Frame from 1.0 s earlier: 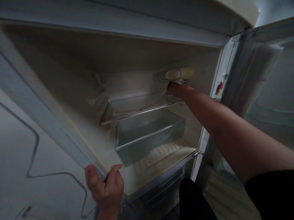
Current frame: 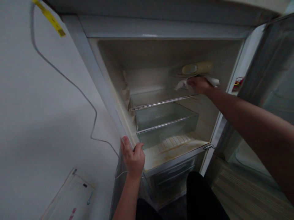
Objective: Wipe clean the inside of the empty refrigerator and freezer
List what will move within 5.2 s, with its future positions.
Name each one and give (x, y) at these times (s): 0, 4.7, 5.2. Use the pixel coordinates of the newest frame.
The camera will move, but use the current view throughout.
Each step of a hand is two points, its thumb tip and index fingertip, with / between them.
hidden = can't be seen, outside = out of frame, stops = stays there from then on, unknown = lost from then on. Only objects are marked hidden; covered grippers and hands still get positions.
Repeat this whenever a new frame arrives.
white cleaning wipe: hidden (183, 91) (174, 93)

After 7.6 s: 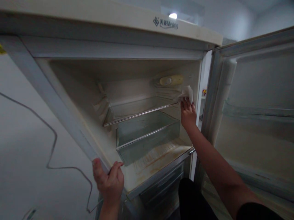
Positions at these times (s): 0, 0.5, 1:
white cleaning wipe: (186, 95) (164, 122) (116, 145)
right hand: (183, 110)/(180, 102) (159, 130)/(157, 128) (113, 132)/(106, 128)

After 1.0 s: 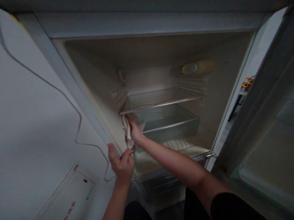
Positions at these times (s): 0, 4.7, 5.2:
white cleaning wipe: (130, 132) hidden (181, 106)

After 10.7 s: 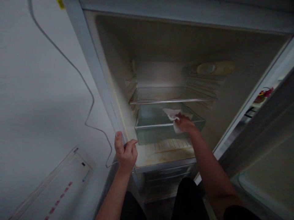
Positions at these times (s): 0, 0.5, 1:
white cleaning wipe: (177, 117) (176, 112) (144, 114)
right hand: (176, 120)/(175, 117) (170, 112)/(175, 107) (140, 114)/(140, 109)

